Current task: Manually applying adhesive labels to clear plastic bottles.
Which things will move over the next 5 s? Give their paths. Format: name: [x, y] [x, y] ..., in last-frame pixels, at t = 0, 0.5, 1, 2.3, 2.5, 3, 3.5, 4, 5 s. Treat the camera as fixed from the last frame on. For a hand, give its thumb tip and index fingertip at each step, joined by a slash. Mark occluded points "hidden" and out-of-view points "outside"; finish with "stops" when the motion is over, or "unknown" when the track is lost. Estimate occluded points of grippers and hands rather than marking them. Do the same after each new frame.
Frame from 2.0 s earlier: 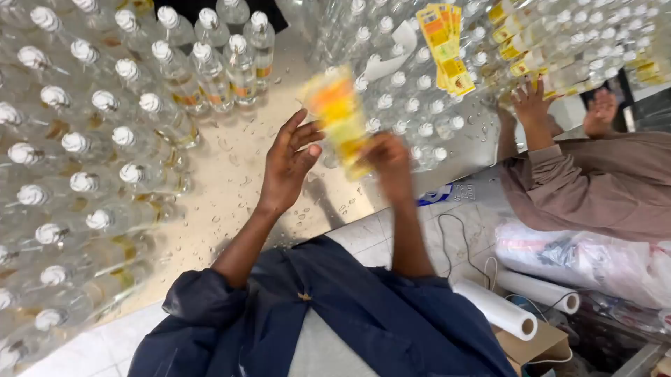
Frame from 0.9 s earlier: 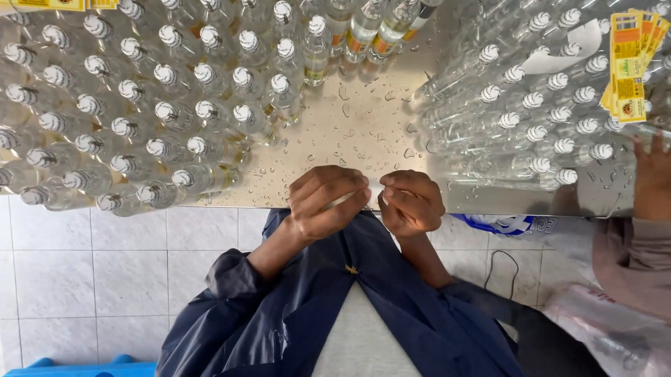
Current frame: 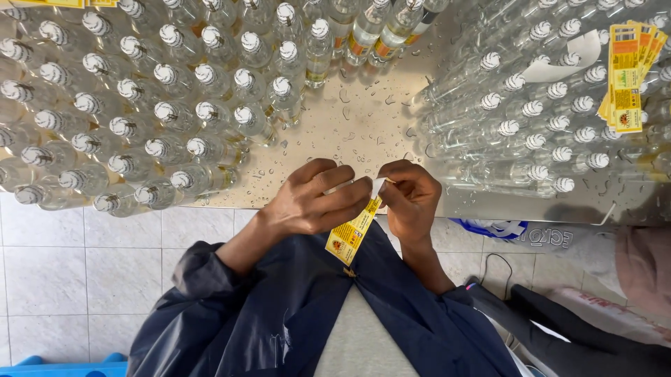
yellow adhesive label: [354, 227] [344, 223] [335, 231] [323, 245] [321, 249] [326, 252] [343, 234] [350, 208] [349, 217]
left hand: [369, 191]/[365, 199] [364, 196]/[365, 196] [358, 197]/[361, 200] [343, 205]/[341, 195] [345, 212]/[343, 200] [350, 221]/[341, 212] [342, 230]/[343, 223] [339, 212]/[333, 208] [341, 205]/[345, 203]
right hand: [382, 182]/[390, 179] [372, 182]/[378, 178] [365, 189]/[373, 180] [350, 214]/[352, 214] [352, 213]/[354, 217] [353, 216]/[355, 218] [353, 225]/[357, 219] [348, 227]/[365, 211] [352, 195]/[350, 202]

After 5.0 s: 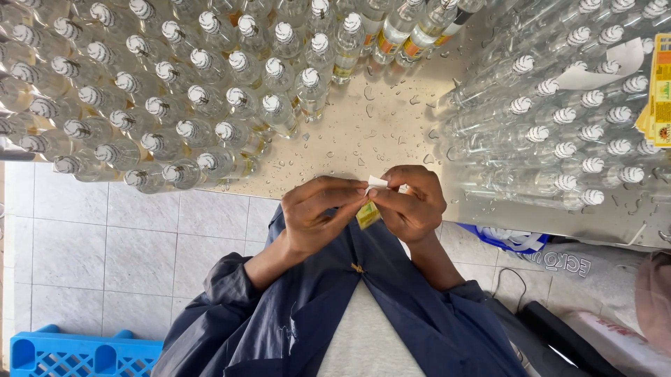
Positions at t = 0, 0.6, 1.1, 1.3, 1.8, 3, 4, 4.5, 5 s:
yellow adhesive label: [370, 207] [382, 216] [382, 222] [367, 224] [367, 238] [432, 201] [470, 285] [416, 203] [376, 194]
clear plastic bottle with white cap: [488, 117] [488, 117] [488, 117] [488, 117] [488, 117] [488, 117] [481, 126] [419, 141] [383, 138]
left hand: [363, 194]/[369, 191] [374, 202]/[372, 183] [363, 201]/[379, 188] [373, 214]/[388, 211] [378, 225]/[386, 223] [367, 197]/[366, 196] [464, 148]/[461, 116] [392, 145]/[400, 126] [363, 152]/[374, 121]
right hand: [374, 187]/[371, 193] [383, 190]/[382, 198] [382, 201]/[390, 201] [378, 212]/[389, 210] [378, 227]/[394, 225] [490, 222]/[508, 209] [495, 301]/[488, 294] [420, 192]/[416, 184] [377, 182]/[374, 177]

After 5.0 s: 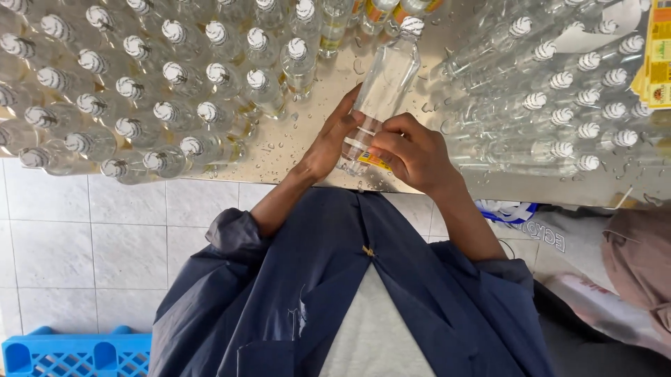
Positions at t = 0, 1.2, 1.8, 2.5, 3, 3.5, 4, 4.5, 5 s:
yellow adhesive label: [375, 160] [377, 160] [386, 157] [398, 134] [398, 149] [379, 151] [376, 141] [372, 171] [360, 223]
clear plastic bottle with white cap: [383, 94] [388, 100] [389, 106] [365, 87] [362, 97] [334, 104] [317, 96] [320, 95] [327, 95]
left hand: [360, 114]/[370, 81] [361, 116]/[370, 87] [362, 117]/[373, 90] [335, 108]/[356, 77] [367, 154]/[364, 104] [326, 137]/[341, 108] [327, 123]/[318, 96] [343, 111]/[321, 97] [345, 99]/[325, 88]
right hand: [375, 147]/[372, 143] [377, 145]/[381, 143] [387, 124]/[397, 115] [384, 158]/[428, 126] [401, 141]/[387, 122] [373, 130]/[363, 123] [412, 145]/[418, 137] [382, 193]/[387, 188] [396, 248]/[389, 238]

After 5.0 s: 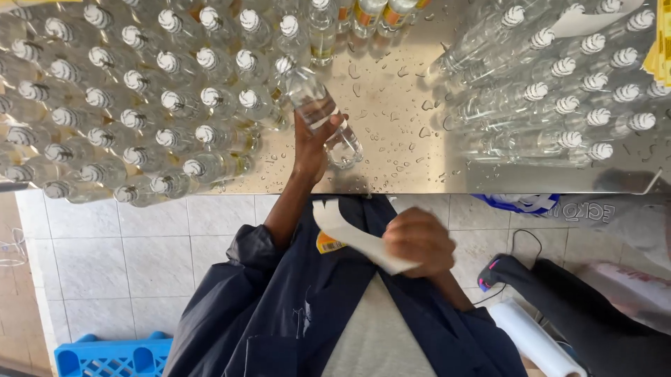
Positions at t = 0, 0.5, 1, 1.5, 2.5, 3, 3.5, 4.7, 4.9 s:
yellow adhesive label: [356, 237] [415, 165] [411, 140] [405, 136] [399, 141] [398, 141] [397, 140] [384, 139] [384, 136]
clear plastic bottle with white cap: [319, 113] [349, 131] [346, 128] [344, 126] [344, 126] [343, 124] [343, 124] [313, 111] [313, 111]
left hand: [338, 114]/[320, 103] [355, 153]/[336, 126] [346, 149]/[335, 120] [338, 149]/[330, 120] [341, 149]/[331, 118] [343, 144]/[329, 118] [341, 150]/[327, 117] [379, 190]/[381, 194] [375, 194]/[377, 199]
right hand: [393, 261]/[386, 250] [434, 139]/[434, 136] [432, 114]/[430, 112] [425, 110]/[423, 109] [420, 120]/[416, 109] [418, 119]/[413, 112] [416, 118]/[409, 113] [389, 195]/[394, 201] [387, 200]/[387, 211]

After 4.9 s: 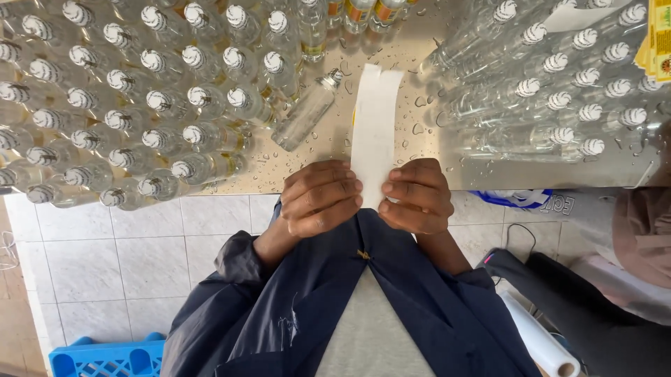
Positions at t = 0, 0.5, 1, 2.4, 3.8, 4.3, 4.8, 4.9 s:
yellow adhesive label: [373, 136] [366, 147] [362, 153] [370, 215] [364, 190] [361, 204] [351, 220] [346, 219]
left hand: [364, 197]/[367, 202] [353, 204]/[371, 210] [346, 208]/[371, 211] [350, 204]/[359, 186] [362, 215]/[350, 206] [346, 210]/[368, 204] [357, 185]/[359, 184] [348, 186]/[355, 184]
right hand: [378, 201]/[379, 212] [385, 211]/[374, 220] [382, 207]/[370, 217] [374, 209]/[370, 207] [385, 209]/[387, 208] [373, 197]/[380, 197] [372, 178]/[374, 174] [368, 182]/[372, 175]

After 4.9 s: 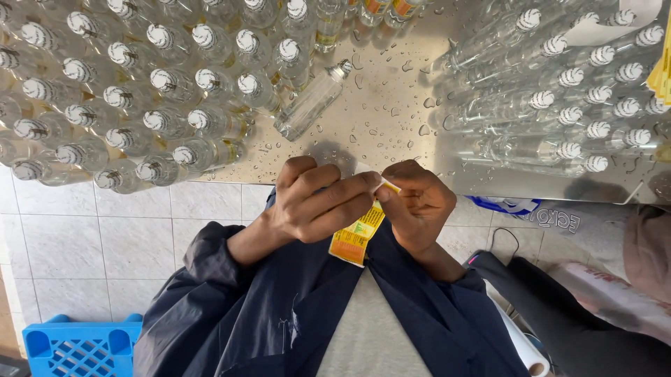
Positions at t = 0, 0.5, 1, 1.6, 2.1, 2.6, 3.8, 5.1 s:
yellow adhesive label: [360, 226] [353, 225] [338, 217] [390, 216] [403, 199] [392, 173] [386, 169] [379, 150]
clear plastic bottle with white cap: [311, 102] [311, 102] [311, 102] [311, 102] [332, 108] [390, 112] [388, 112] [348, 95]
left hand: [368, 194]/[374, 192] [354, 195]/[362, 199] [310, 183]/[310, 187] [340, 179]/[344, 156] [345, 121]/[338, 116] [367, 132]/[374, 106] [361, 133]/[368, 105] [353, 158]/[346, 111]
right hand: [382, 189]/[387, 182] [377, 202]/[379, 197] [345, 190]/[342, 182] [402, 197]/[402, 191] [407, 178]/[397, 173] [392, 167]/[394, 165] [385, 165]/[394, 167] [464, 159]/[476, 152]

